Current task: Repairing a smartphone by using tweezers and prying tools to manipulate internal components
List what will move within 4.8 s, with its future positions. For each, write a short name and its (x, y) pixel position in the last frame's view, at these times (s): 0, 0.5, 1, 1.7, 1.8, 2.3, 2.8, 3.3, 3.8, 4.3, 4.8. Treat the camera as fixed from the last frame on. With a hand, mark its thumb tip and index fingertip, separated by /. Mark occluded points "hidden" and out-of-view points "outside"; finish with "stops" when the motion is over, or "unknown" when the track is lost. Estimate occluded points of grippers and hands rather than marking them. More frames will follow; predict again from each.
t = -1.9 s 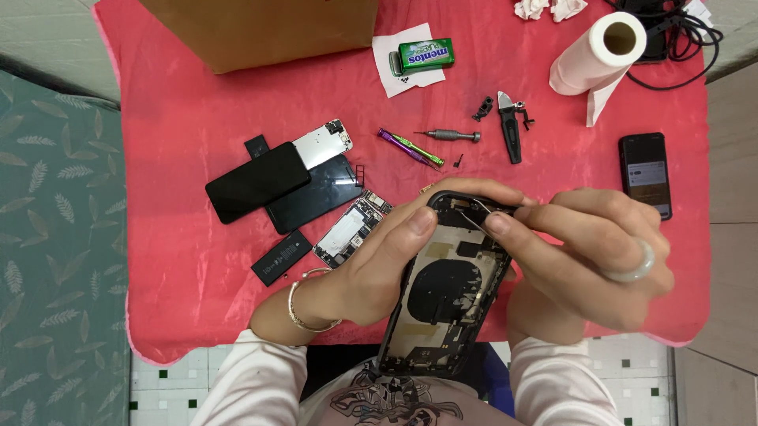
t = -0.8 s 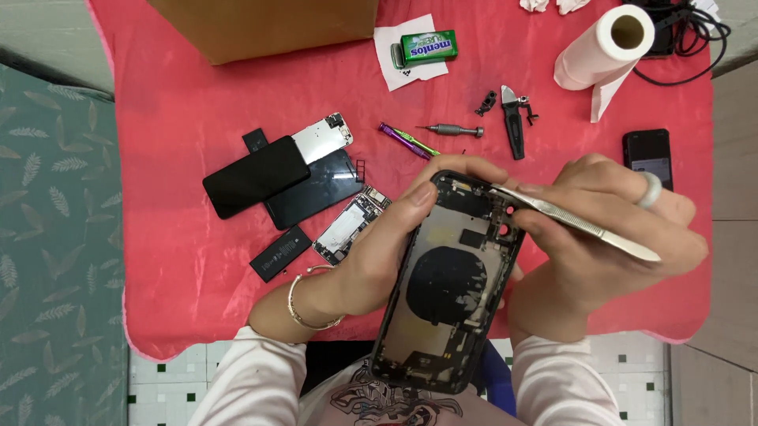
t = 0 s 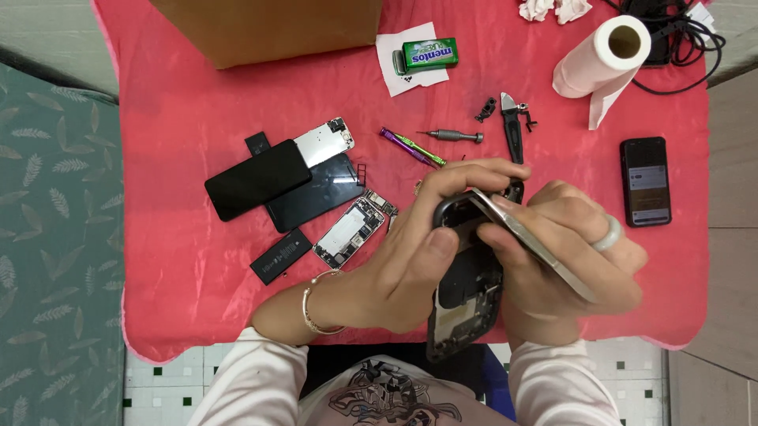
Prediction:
opened black phone housing: (467, 275) (467, 276) (469, 278) (464, 263) (459, 244) (458, 206) (472, 194) (479, 190) (474, 197) (474, 209) (504, 199)
silver metal tweezers: (533, 245) (539, 237) (531, 245) (602, 204) (584, 197) (526, 213) (497, 196) (510, 179) (509, 184) (522, 198) (563, 188)
left hand: (444, 228)/(497, 185) (439, 228)/(493, 185) (444, 231)/(495, 187) (432, 190)/(486, 167) (416, 180)/(465, 149) (427, 146)/(432, 130) (438, 119)/(433, 118) (455, 115)/(447, 112) (433, 120)/(428, 119) (418, 128)/(409, 135) (425, 136)/(412, 140)
right hand: (481, 223)/(509, 215) (487, 223)/(510, 203) (479, 225)/(500, 213) (578, 198)/(566, 172) (550, 189)/(536, 174) (486, 188)/(502, 171) (476, 167)/(485, 156) (487, 154)/(498, 148) (479, 161)/(489, 155) (485, 173)/(496, 167) (531, 154)/(536, 157)

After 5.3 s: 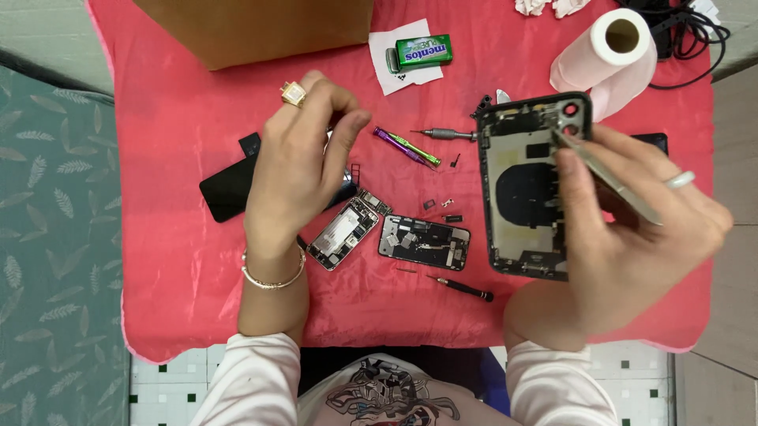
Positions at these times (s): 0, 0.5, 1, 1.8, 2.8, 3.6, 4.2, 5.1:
opened black phone housing: (535, 187) (564, 180) (558, 180) (507, 237) (545, 230) (469, 167) (391, 143) (380, 160)
silver metal tweezers: (608, 178) (648, 162) (639, 160) (559, 250) (595, 253) (535, 135) outside (697, 174)
left hand: (358, 107)/(348, 122) (403, 63)/(387, 78) (386, 71)/(395, 68) (612, 178)/(626, 154) (666, 195)/(680, 165) (387, 95)/(478, 33) (309, 83)/(368, 41) (310, 107)/(373, 43)
right hand: (564, 140)/(574, 143) (601, 125)/(603, 131) (594, 128)/(596, 134) (512, 229)/(528, 206) (544, 228)/(560, 205) (501, 128)/(503, 125) outside (696, 187)/(675, 162)

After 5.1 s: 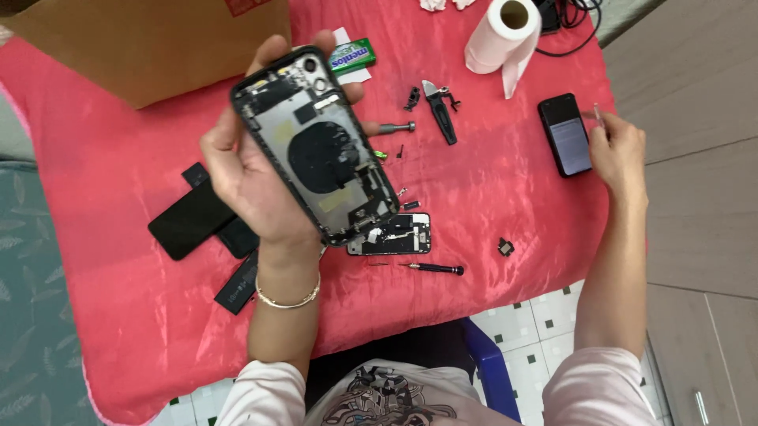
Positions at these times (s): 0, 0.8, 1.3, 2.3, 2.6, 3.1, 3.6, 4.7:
opened black phone housing: (315, 148) (363, 244) (378, 230) (378, 220) (378, 221) (381, 224) stops
silver metal tweezers: (600, 121) (540, 164) (477, 143) (462, 150) (459, 149) (451, 151) (449, 154) (455, 161)
left hand: (235, 109)/(283, 41) (309, 137)/(382, 123) (345, 133)/(432, 127) (349, 139)/(424, 112) (350, 141)/(421, 115) (358, 146)/(413, 123) (362, 150)/(421, 130) (358, 152)/(425, 133)
right hand: (603, 131)/(582, 114) (513, 175)/(506, 138) (436, 161)/(456, 118) (423, 144)/(449, 115) (419, 138)/(438, 121) (409, 140)/(429, 121) (404, 146)/(429, 129) (419, 151)/(442, 137)

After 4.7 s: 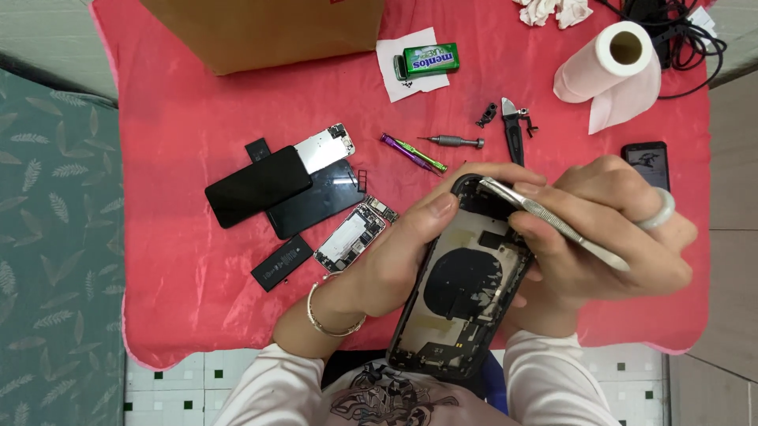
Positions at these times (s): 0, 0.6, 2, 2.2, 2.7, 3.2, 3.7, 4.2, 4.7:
opened black phone housing: (462, 279) (456, 276) (448, 279) (450, 280) (448, 284) (447, 277) stops
silver metal tweezers: (553, 222) (559, 218) (545, 217) (546, 215) (557, 224) (541, 235) (534, 230) (528, 223) (524, 222)
left hand: (459, 199)/(527, 185) (464, 200)/(526, 175) (458, 207)/(520, 178) (463, 204)/(528, 179) (458, 205)/(535, 179) (452, 184)/(540, 164) (457, 184)/(532, 167) (450, 172)/(531, 170) (449, 167)/(533, 165)
right hand: (514, 201)/(543, 192) (509, 192)/(536, 187) (499, 205)/(526, 180) (503, 206)/(521, 179) (517, 203)/(534, 189) (506, 212)/(529, 195) (495, 211)/(519, 193) (485, 203)/(506, 194) (480, 205)/(503, 193)

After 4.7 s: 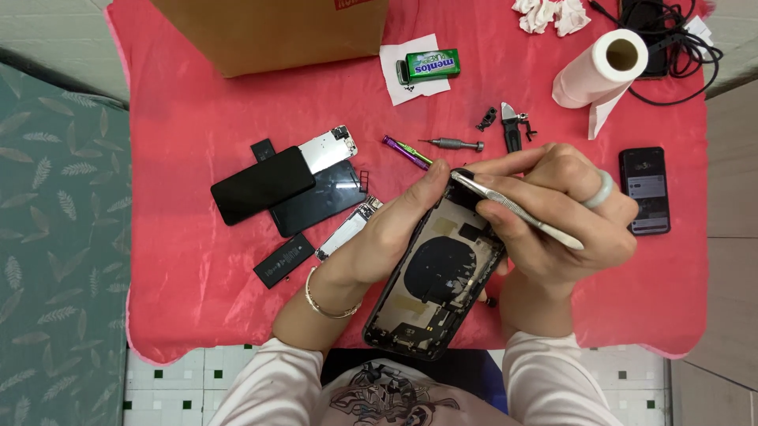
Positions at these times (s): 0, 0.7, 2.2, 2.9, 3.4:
right hand: (476, 195)/(498, 183) (474, 201)/(489, 180) (472, 223)/(485, 195) (501, 194)/(511, 176) (486, 203)/(506, 179)

